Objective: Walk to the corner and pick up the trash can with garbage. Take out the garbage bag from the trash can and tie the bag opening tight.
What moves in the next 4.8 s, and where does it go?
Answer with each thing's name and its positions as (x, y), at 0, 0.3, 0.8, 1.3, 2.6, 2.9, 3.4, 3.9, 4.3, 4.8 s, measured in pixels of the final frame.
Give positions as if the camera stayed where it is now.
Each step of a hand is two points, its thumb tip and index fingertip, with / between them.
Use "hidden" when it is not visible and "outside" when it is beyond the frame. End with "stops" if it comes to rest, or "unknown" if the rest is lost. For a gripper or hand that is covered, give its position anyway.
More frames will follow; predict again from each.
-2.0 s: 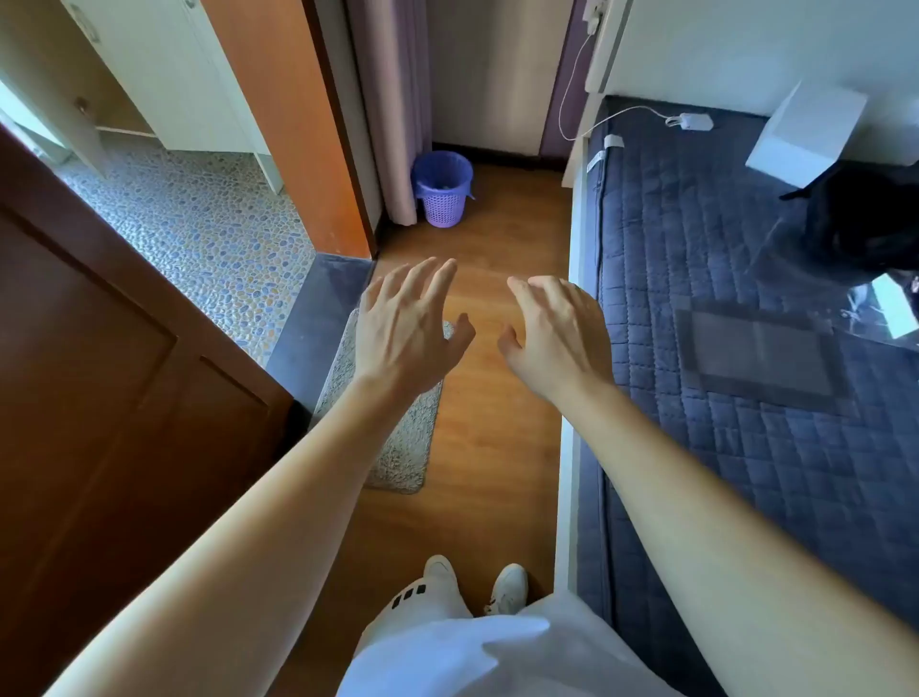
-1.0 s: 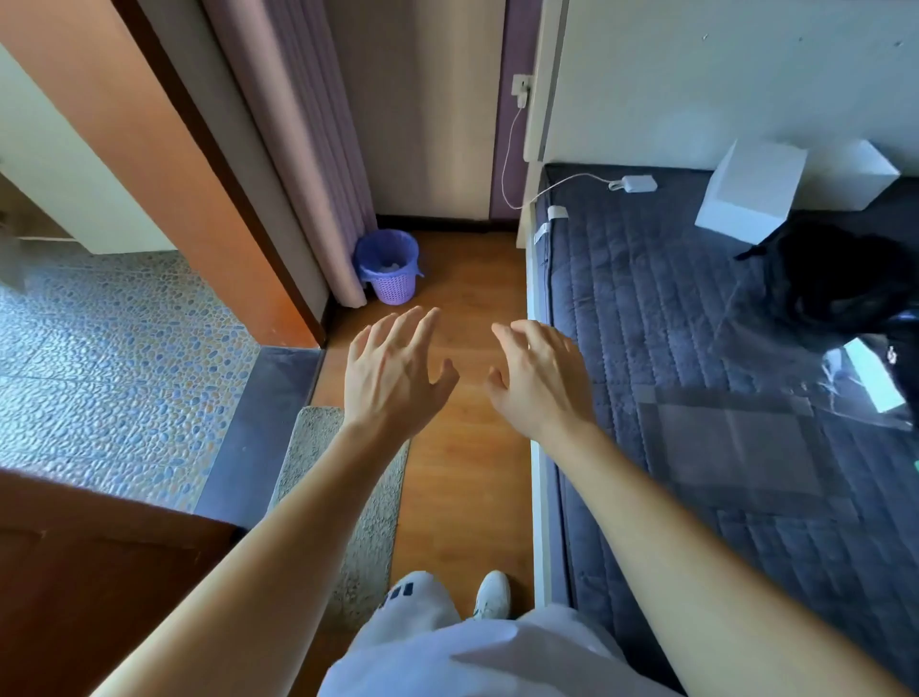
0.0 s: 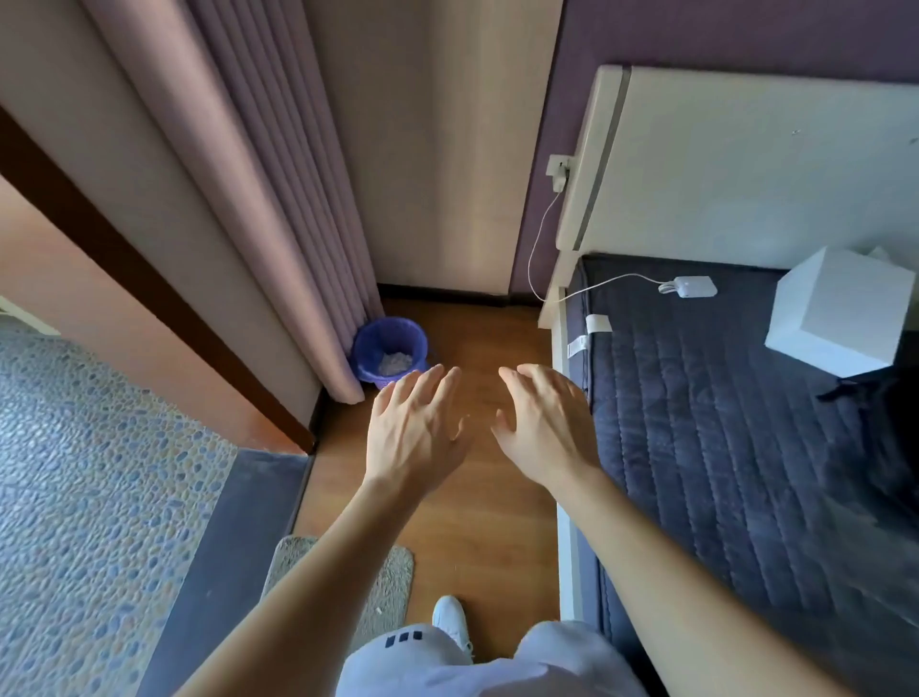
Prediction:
blue plastic garbage bag: (389, 349) (389, 349) (389, 349) (389, 349) (389, 349) (389, 349) (389, 349) (401, 340) stops
left hand: (467, 418)/(451, 376) (492, 337)/(476, 309) (514, 227)/(498, 207) (434, 217)/(408, 210) (374, 296)/(357, 293) (383, 331)/(371, 330) (378, 363)/(365, 352) (386, 365)/(368, 359) (397, 364)/(380, 361) (371, 369)/(366, 375)
right hand: (503, 422)/(508, 384) (516, 351)/(522, 318) (546, 233)/(546, 217) (469, 217)/(458, 200) (422, 280)/(414, 267) (427, 313)/(422, 302) (426, 357)/(427, 353) (435, 322)/(433, 327) (409, 314)/(406, 318) (407, 328)/(401, 328)

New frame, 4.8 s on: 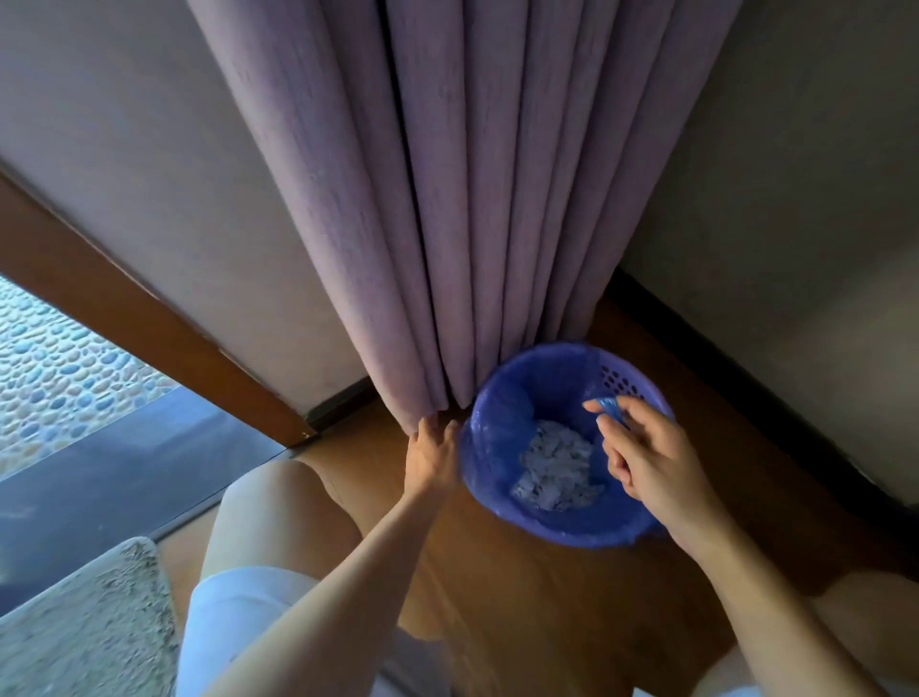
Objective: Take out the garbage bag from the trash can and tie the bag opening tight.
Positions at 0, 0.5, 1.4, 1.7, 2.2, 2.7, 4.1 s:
blue plastic garbage bag: (553, 448) (540, 441) (572, 437) (591, 426) (585, 445) (572, 464) (591, 442)
left hand: (454, 424)/(444, 421) (458, 413)/(465, 429) (481, 393)/(482, 410) (523, 357)/(525, 379) (539, 316)/(549, 330) (587, 260)/(612, 269) (626, 354)/(640, 358)
right hand: (601, 424)/(584, 409) (608, 426)/(590, 417) (661, 374)/(639, 378) (668, 362)/(653, 362) (662, 347)/(661, 310) (506, 414)/(526, 352) (573, 406)/(580, 354)

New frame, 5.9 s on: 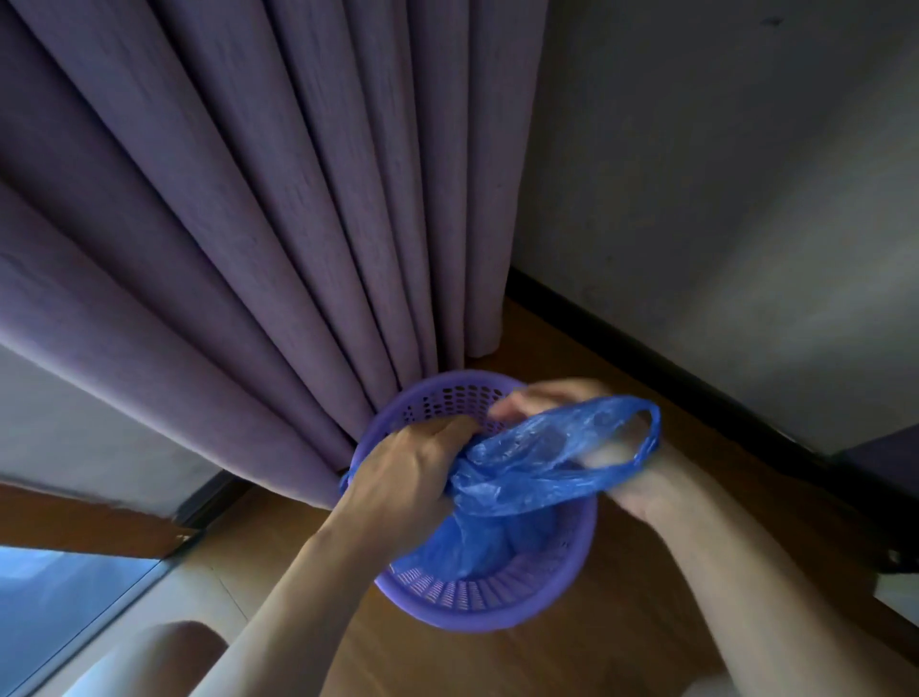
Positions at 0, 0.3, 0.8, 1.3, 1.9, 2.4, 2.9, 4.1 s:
blue plastic garbage bag: (488, 510) (477, 513) (481, 524) (479, 524) (501, 499) (512, 509) (492, 508) (481, 498)
left hand: (454, 481)/(481, 448) (472, 487)/(499, 445) (485, 487)/(495, 466) (487, 484)/(483, 477) (509, 446)/(496, 426) (507, 447)/(516, 433) (474, 417)/(495, 422) (476, 468)/(495, 437)
right hand: (517, 419)/(523, 457) (476, 529)/(504, 453) (509, 465)/(511, 481) (507, 462)/(509, 485) (517, 388)/(504, 391) (514, 454)/(516, 466) (488, 440)/(495, 415) (492, 457)/(491, 430)

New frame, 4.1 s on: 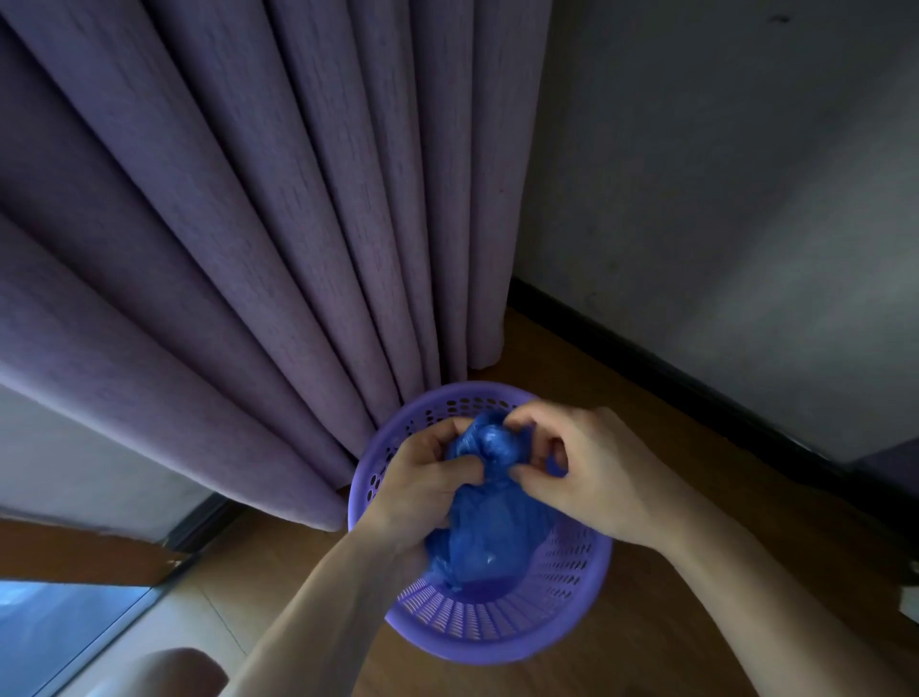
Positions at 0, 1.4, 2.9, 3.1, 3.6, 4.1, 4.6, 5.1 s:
blue plastic garbage bag: (491, 517) (491, 523) (501, 539) (498, 525) (491, 518) (477, 505) (468, 519) (471, 509)
left hand: (485, 485)/(504, 451) (475, 460)/(498, 442) (483, 424)/(508, 458) (487, 429)/(503, 461) (492, 430)/(511, 449) (472, 463)/(474, 462) (414, 455)/(405, 484) (323, 453)/(299, 502)
right hand: (502, 473)/(500, 444) (498, 472)/(525, 483) (533, 456)/(510, 452) (528, 459)/(520, 415) (501, 446)/(534, 473) (542, 394)/(527, 403) (579, 462)/(633, 480) (684, 377)/(695, 405)

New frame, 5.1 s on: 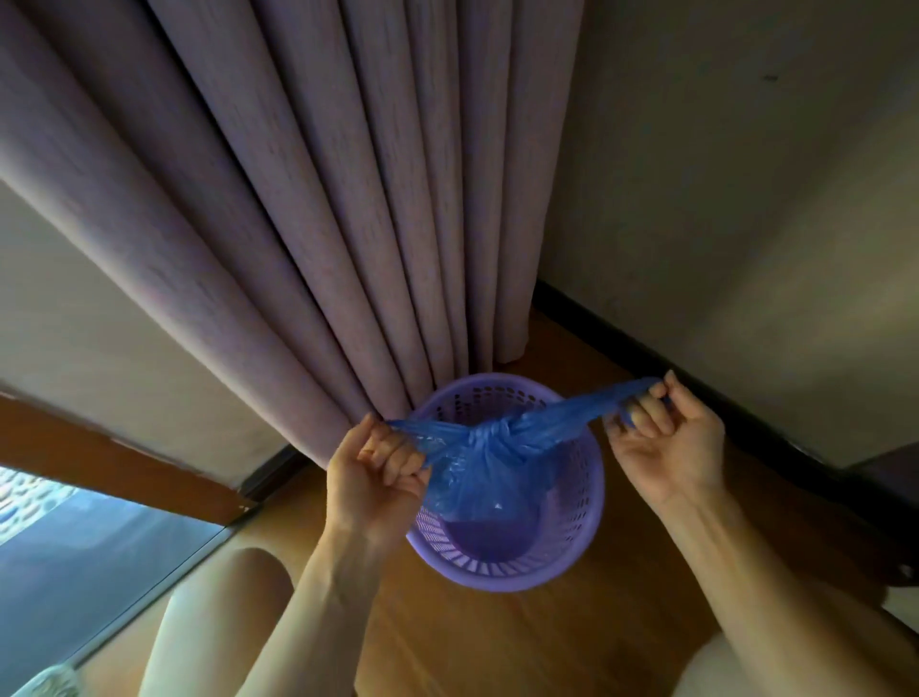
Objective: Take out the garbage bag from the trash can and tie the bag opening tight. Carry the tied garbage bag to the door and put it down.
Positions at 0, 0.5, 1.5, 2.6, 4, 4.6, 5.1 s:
blue plastic garbage bag: (488, 469) (491, 495) hidden hidden hidden hidden hidden
left hand: (379, 420)/(361, 454) (363, 450)/(346, 473) unknown
right hand: (668, 378)/(670, 400) (687, 398)/(678, 419) unknown

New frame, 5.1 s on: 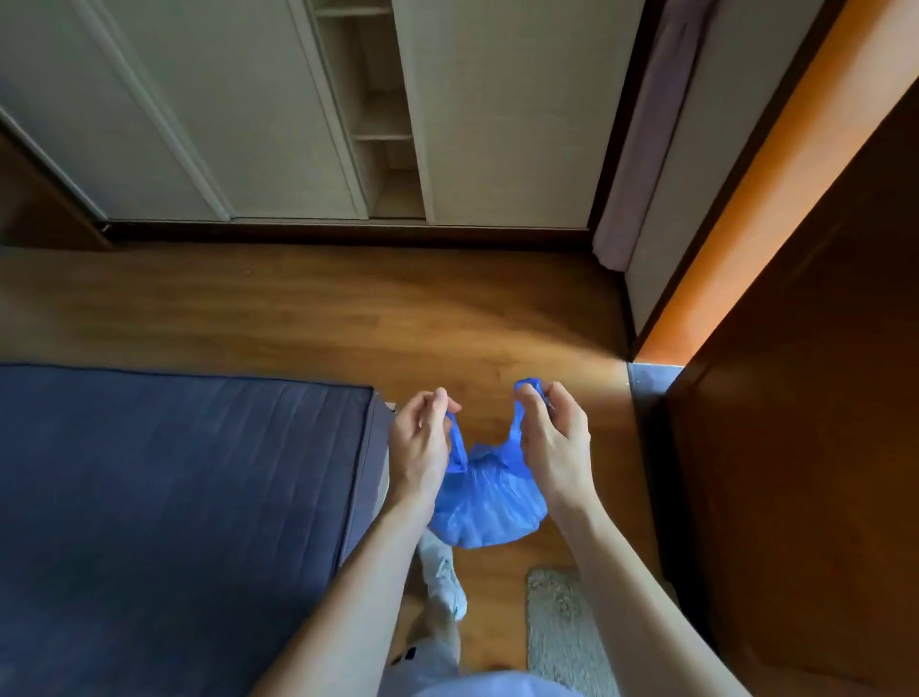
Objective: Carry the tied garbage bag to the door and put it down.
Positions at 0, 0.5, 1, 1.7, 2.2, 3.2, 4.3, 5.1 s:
blue plastic garbage bag: (485, 500) (444, 300) (429, 208) (371, 145) (267, 159) (100, 139) outside outside
left hand: (441, 391)/(458, 418) (422, 241)/(429, 256) (406, 171)/(414, 179) (335, 144)/(344, 145) (218, 148)/(233, 158) (53, 134)/(65, 133) outside outside
right hand: (523, 389)/(540, 423) (478, 219)/(467, 239) (458, 160)/(460, 177) (358, 105)/(356, 108) (239, 121)/(240, 127) (68, 118)/(70, 125) outside outside

